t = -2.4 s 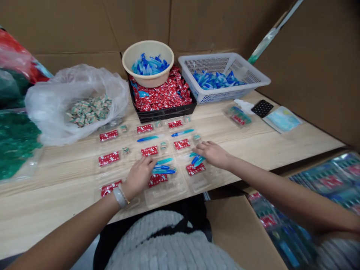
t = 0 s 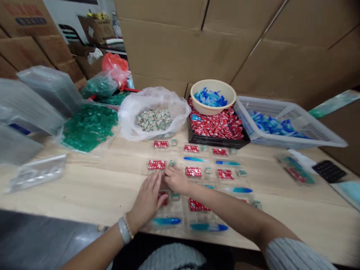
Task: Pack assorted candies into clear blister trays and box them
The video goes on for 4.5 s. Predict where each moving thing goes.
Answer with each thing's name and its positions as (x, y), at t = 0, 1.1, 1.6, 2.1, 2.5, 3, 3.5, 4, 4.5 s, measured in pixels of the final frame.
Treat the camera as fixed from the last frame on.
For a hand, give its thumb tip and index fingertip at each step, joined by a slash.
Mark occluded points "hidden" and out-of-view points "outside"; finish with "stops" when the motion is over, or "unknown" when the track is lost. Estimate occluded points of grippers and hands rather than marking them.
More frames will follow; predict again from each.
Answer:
blue and teal candy stick: hidden hidden (173, 145) (157, 152) (152, 159) (145, 160) (138, 162) hidden hidden
thin stack of clear blister trays: (38, 173) (38, 173) (38, 173) (38, 173) (38, 173) (43, 175) (65, 180) stops
left hand: (162, 198)/(163, 179) (158, 179)/(159, 162) (170, 211)/(170, 188) (179, 192)/(177, 172) (143, 181)/(146, 167) (42, 182)/(34, 168) (60, 196)/(60, 181) (54, 197)/(63, 177) (55, 195)/(62, 177)

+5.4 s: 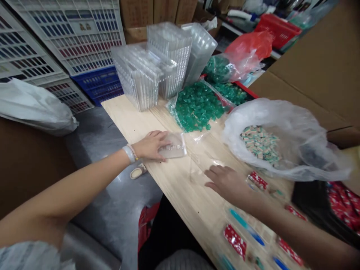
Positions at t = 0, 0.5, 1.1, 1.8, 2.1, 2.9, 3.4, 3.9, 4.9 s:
clear blister tray: (207, 171) (200, 158) stops
clear blister tray: hidden hidden hidden (165, 142) (196, 154) (194, 185) stops
clear blister tray: hidden hidden hidden hidden hidden hidden hidden (162, 141) (118, 157)
thin stack of clear blister trays: (170, 146) (162, 144) (162, 145) (160, 145) (162, 142) (164, 139) (162, 141) (163, 141) (158, 130)
left hand: (166, 161)/(172, 143) (158, 156)/(164, 142) (158, 156)/(164, 142) (160, 158)/(163, 138) (161, 158)/(162, 130) (162, 150)/(167, 137) (162, 152)/(168, 133) (159, 150)/(164, 140) (136, 161)/(136, 162)
right hand: (205, 178)/(206, 177) (171, 155)/(173, 152) (170, 153)/(172, 151) (162, 156)/(162, 157) (205, 165)/(202, 169) (170, 146)/(172, 146) (168, 150)/(168, 152) (169, 147)/(167, 148) (165, 139)/(166, 138)

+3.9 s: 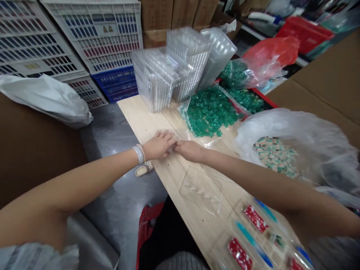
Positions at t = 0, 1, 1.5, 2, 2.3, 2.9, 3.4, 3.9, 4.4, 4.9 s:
clear blister tray: (172, 144) (129, 156) (142, 126) stops
clear blister tray: hidden hidden hidden hidden (175, 149) (179, 148) (167, 121) (177, 122) stops
thin stack of clear blister trays: (173, 144) (170, 133) (174, 150) (173, 149) (173, 149) (171, 151) (175, 160) (180, 163) stops
left hand: (168, 152)/(174, 143) (147, 162)/(146, 163) (170, 164)/(175, 146) (170, 159)/(176, 146) (169, 159)/(176, 147) (169, 157)/(170, 137) (175, 181)/(176, 166) (180, 177)/(184, 160) (178, 174)/(185, 160) (183, 169)/(183, 170)
right hand: (179, 151)/(176, 152) (176, 143)/(176, 142) (176, 160)/(177, 162) (180, 157)/(177, 160) (181, 158)/(179, 160) (188, 157)/(186, 157) (175, 133)/(172, 133) (188, 169)/(189, 168) (191, 181)/(189, 175) (197, 178)/(196, 176)

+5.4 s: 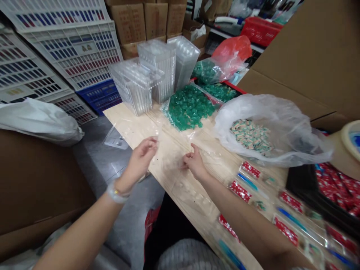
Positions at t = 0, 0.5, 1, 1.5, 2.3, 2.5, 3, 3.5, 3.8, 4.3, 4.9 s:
handful of green candies: hidden hidden hidden hidden (194, 125) (194, 124) (195, 112) (187, 115) (183, 117) stops
left hand: (155, 149)/(156, 152) (162, 162)/(159, 155) (154, 143)/(141, 131) (188, 124)/(188, 123) (197, 118)/(195, 119) (193, 119)/(190, 118) (200, 113)/(199, 111) (191, 109)/(191, 109) (187, 110)/(186, 111) (184, 114)/(184, 115) (186, 110)/(185, 112)
right hand: (183, 157)/(190, 144) (224, 176)/(218, 161) (231, 147)/(224, 140) (216, 129)/(211, 128) (204, 129)/(200, 125) (202, 134)/(197, 128) (200, 112)/(201, 110) (190, 115)/(192, 115) (195, 111)/(192, 113) (191, 115)/(188, 114) (193, 115)/(192, 118)

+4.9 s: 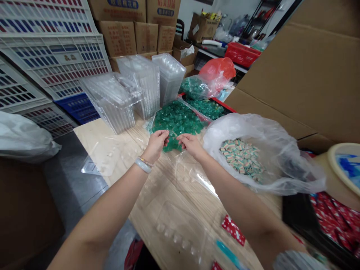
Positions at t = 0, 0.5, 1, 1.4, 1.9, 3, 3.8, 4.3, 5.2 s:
handful of green candies: (166, 140) (161, 133) (153, 167) (154, 222) (154, 232) (155, 220) (195, 267) outside (171, 250)
green wrapped candy: hidden hidden hidden (178, 163) (173, 235) (176, 236) hidden hidden (187, 258)
left hand: (169, 132)/(169, 134) (162, 127)/(163, 129) (153, 158)/(156, 167) (157, 226)/(160, 214) (153, 231)/(162, 223) (157, 213)/(163, 206) outside/(198, 256) outside/(202, 260) (171, 255)/(177, 238)
right hand: (179, 137)/(177, 139) (187, 122)/(187, 126) (180, 136)/(181, 136) (180, 173)/(174, 172) (175, 221)/(177, 214) (183, 230)/(180, 219) (200, 269)/(192, 254) (199, 268)/(193, 253) (185, 250)/(185, 246)

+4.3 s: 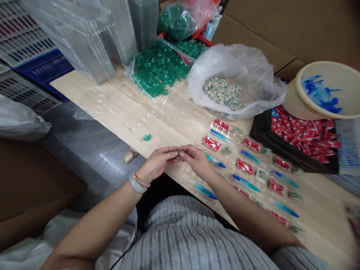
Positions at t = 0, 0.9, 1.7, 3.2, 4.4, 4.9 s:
handful of green candies: (179, 154) (162, 154) (163, 154) hidden (171, 148) (171, 148)
green wrapped candy: (147, 137) (147, 137) (147, 137) (147, 137) (149, 122) (160, 98)
left hand: (179, 154)/(182, 149) (162, 156)/(166, 149) (165, 155)/(167, 150) (157, 154)/(161, 151) (146, 120)/(146, 116) (155, 93)/(156, 95)
right hand: (180, 154)/(176, 149) (173, 155)/(173, 154) (175, 154)/(178, 153) (171, 151)/(166, 146) (149, 126)/(149, 122) (159, 97)/(159, 101)

